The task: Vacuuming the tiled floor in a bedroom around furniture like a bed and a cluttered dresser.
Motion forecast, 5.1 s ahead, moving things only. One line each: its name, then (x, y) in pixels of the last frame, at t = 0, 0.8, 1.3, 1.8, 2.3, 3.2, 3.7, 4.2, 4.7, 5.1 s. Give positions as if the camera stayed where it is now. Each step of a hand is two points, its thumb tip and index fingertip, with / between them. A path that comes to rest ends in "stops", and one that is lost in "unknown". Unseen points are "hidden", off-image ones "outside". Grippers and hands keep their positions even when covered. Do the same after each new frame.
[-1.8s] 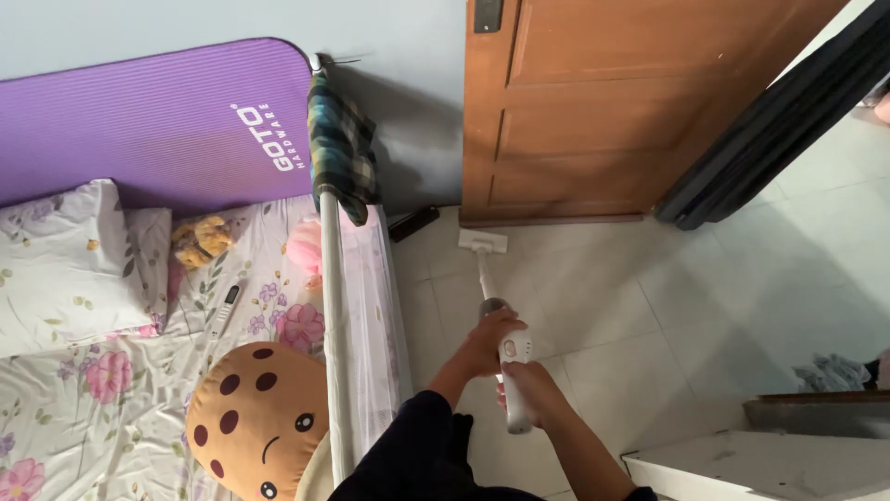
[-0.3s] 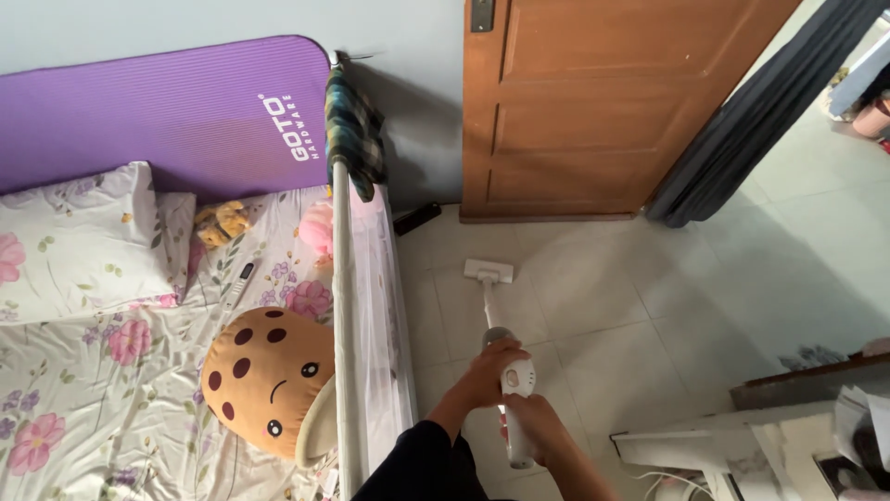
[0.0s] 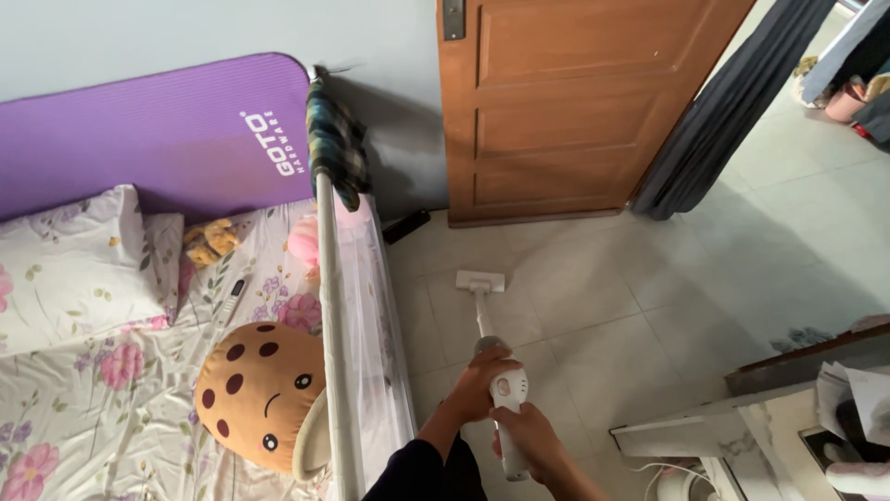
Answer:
white stick vacuum cleaner: (494, 351) (501, 316) (493, 289) (502, 285) (512, 276) (516, 284) (516, 281) (540, 264) (536, 311) (516, 332)
left hand: (507, 398)/(518, 367) (514, 357)/(520, 328) (506, 328)/(510, 298) (510, 315)/(516, 290) (523, 306)/(528, 283) (534, 330)/(534, 299) (536, 322)/(533, 291) (558, 303)/(557, 266) (547, 379)/(538, 366) (556, 416)/(512, 369)
right hand: (497, 413)/(498, 416) (504, 375)/(514, 366) (479, 343)/(501, 334) (483, 347)/(510, 333) (500, 330)/(519, 317) (512, 352)/(532, 333) (514, 357)/(531, 338) (555, 320)/(566, 321) (554, 336)/(546, 350) (519, 359)/(518, 373)

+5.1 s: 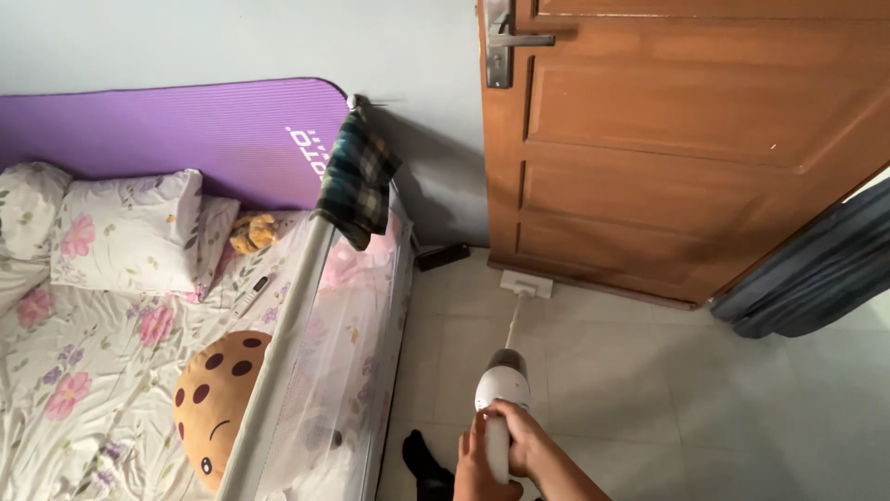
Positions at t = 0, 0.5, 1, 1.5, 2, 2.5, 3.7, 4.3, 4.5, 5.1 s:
white stick vacuum cleaner: (505, 376) (520, 357) (545, 343) (556, 328) (617, 286) (616, 360) (500, 330) (509, 325) (523, 302) (594, 208)
left hand: (509, 484)/(484, 413) (525, 467)/(520, 391) (556, 448)/(545, 376) (571, 437)/(562, 363) (620, 406)/(627, 330) outside/(634, 418) (433, 371)/(469, 362) (449, 362)/(475, 358) (462, 334)/(494, 327) (546, 242)/(591, 217)
right hand: (490, 409)/(491, 420) (515, 382)/(505, 397) (543, 369)/(535, 387) (560, 357)/(549, 373) (626, 318)/(608, 331) (628, 400)/(606, 408) (484, 350)/(465, 350) (491, 339)/(475, 342) (508, 306)/(486, 315) (594, 230)/(569, 228)

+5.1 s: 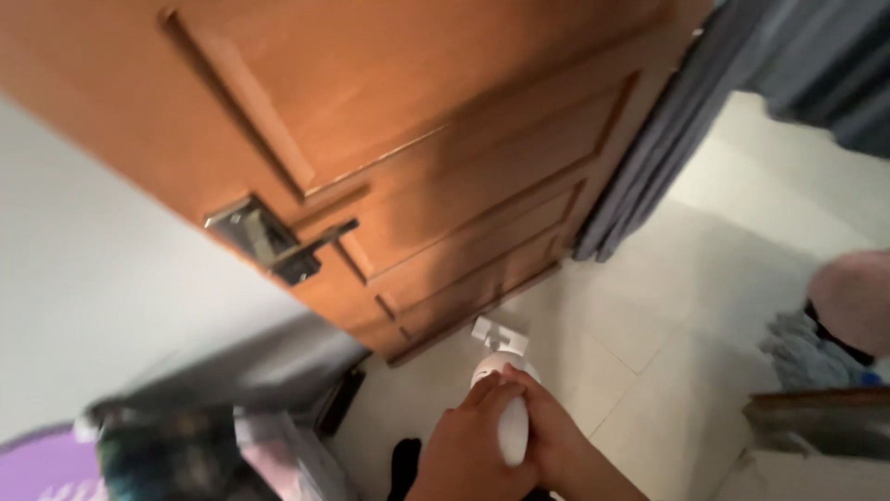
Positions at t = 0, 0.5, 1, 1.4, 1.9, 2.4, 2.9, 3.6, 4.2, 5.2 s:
white stick vacuum cleaner: (499, 362) (477, 286) (469, 305) (473, 314) (462, 315) (487, 314) (500, 305) stops
left hand: (526, 461)/(524, 388) (468, 363)/(478, 314) (438, 389)/(455, 333) (436, 408)/(458, 350) (430, 403)/(447, 343) (439, 404)/(466, 342) (442, 374)/(476, 325) (448, 359)/(478, 319) (446, 365)/(476, 325) (452, 364)/(482, 329)
right hand: (510, 370)/(488, 387) (486, 299)/(466, 302) (460, 318)/(442, 320) (454, 328)/(437, 331) (458, 338)/(442, 339) (473, 337)/(455, 337) (486, 324)/(472, 323) (489, 318)/(481, 327) (488, 322)/(478, 325) (496, 329)/(485, 335)

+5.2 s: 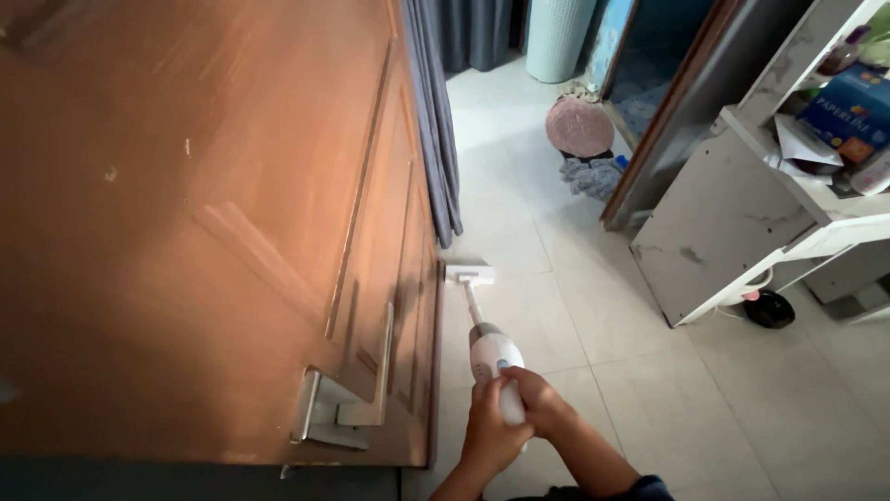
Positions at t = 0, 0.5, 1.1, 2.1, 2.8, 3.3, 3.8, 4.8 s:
white stick vacuum cleaner: (491, 345) (490, 346) (489, 333) (494, 343) (497, 337) (490, 327) (489, 324) (493, 308)
left hand: (525, 426)/(506, 379) (524, 421)/(501, 382) (519, 426)/(482, 396) (524, 443)/(516, 417) (523, 437)/(514, 408) (523, 425)/(514, 403) (515, 414)/(503, 405) (508, 391)/(509, 384)
right hand: (509, 369)/(501, 385) (510, 370)/(502, 385) (504, 354)/(498, 369) (500, 384)/(495, 390) (501, 402)/(502, 390) (497, 385)/(497, 381) (492, 375)/(496, 372) (494, 358)/(507, 351)

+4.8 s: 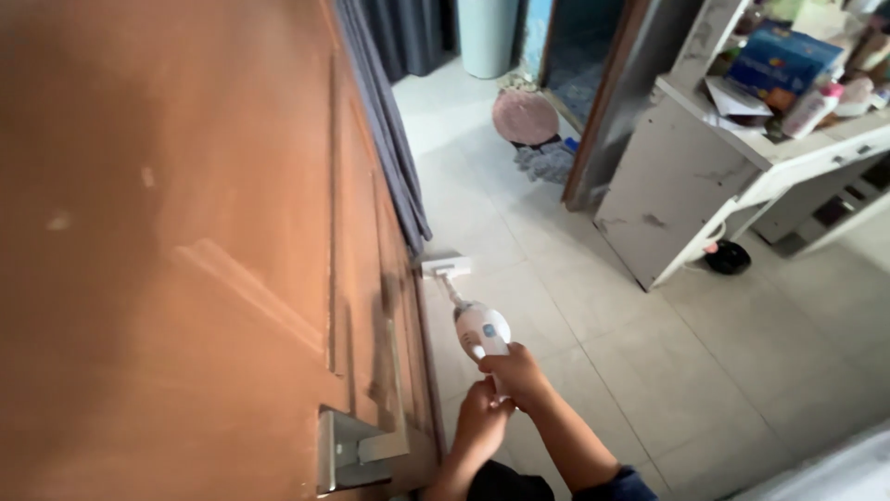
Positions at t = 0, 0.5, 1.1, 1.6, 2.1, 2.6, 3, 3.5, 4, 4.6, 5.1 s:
white stick vacuum cleaner: (476, 319) (481, 324) (480, 328) (468, 320) (470, 339) (471, 335) (466, 329) (458, 339) (458, 351) (469, 355) (486, 356)
left hand: (509, 402)/(507, 394) (513, 405)/(521, 410) (508, 414)/(520, 414) (489, 401)/(500, 398) (496, 430)/(508, 429) (507, 422)/(513, 422) (499, 414)/(504, 418) (498, 432)/(478, 419) (489, 458)/(467, 422) (500, 465)/(478, 426) (495, 444)/(489, 431)
right hand: (488, 371)/(498, 359) (488, 365)/(509, 339) (487, 372)/(504, 346) (472, 367)/(483, 342) (475, 387)/(488, 362) (475, 375)/(481, 363) (478, 366)/(485, 351) (476, 364)/(465, 387) (450, 388)/(453, 397) (468, 395)/(466, 400) (484, 390)/(482, 399)

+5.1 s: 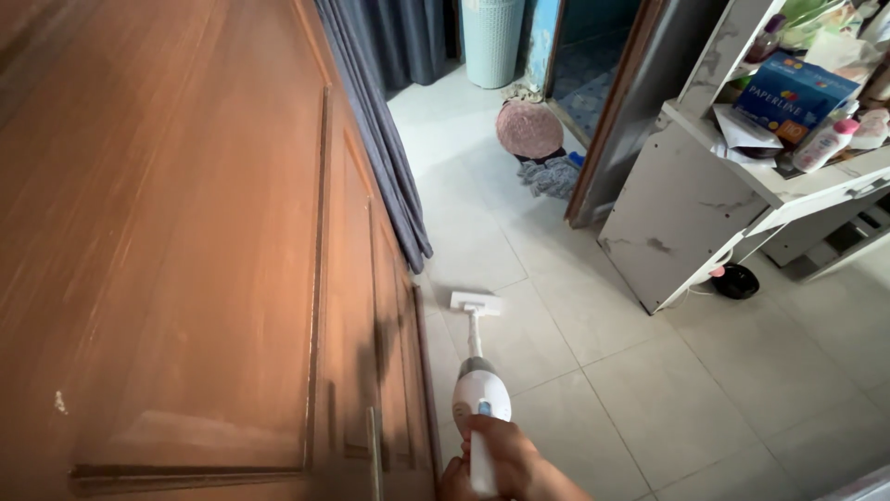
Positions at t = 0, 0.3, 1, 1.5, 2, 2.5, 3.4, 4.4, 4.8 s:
white stick vacuum cleaner: (478, 381) (487, 377) (493, 372) (506, 387) (506, 378) (515, 386) (532, 385) (532, 358) (536, 342)
left hand: (487, 471)/(481, 457) (500, 484)/(495, 450) (505, 496)/(504, 458) outside/(515, 469) (525, 500)/(512, 465) outside/(515, 481) outside/(535, 487) (536, 469)/(526, 450) (544, 454)/(532, 436)
right hand: (473, 422)/(471, 431) (484, 411)/(480, 425) (494, 410)/(489, 422) (505, 421)/(500, 436) (503, 409)/(500, 425) (516, 422)/(510, 435) (540, 421)/(531, 432) (534, 389)/(527, 398) (538, 376)/(530, 386)

